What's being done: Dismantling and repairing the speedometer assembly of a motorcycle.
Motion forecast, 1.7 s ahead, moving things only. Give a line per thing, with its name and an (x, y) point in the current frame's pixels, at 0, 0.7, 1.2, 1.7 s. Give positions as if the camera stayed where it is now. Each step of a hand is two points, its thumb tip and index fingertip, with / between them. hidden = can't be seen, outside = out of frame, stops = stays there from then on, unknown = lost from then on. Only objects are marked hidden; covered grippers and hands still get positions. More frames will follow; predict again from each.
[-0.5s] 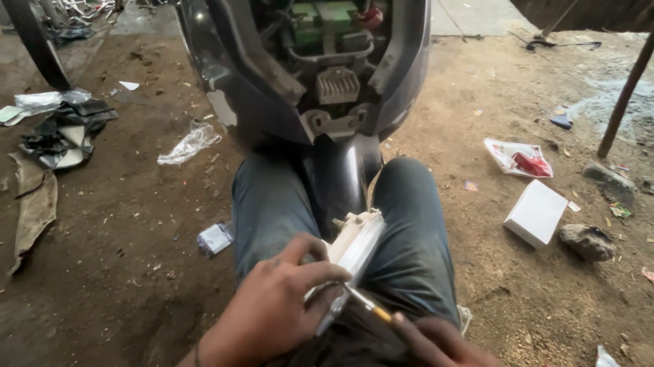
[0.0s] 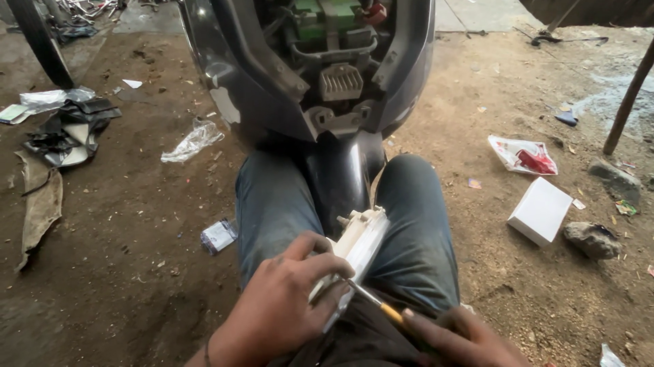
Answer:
green and yellow screwdriver: (399, 318) (421, 320) (421, 321) (398, 309)
left hand: (347, 293)/(349, 276) (347, 289)/(346, 268) (339, 289)/(349, 273) (337, 292)/(311, 235)
right hand: (433, 359)/(410, 329) (448, 337)/(434, 317) outside/(474, 337) (451, 355)/(458, 324)

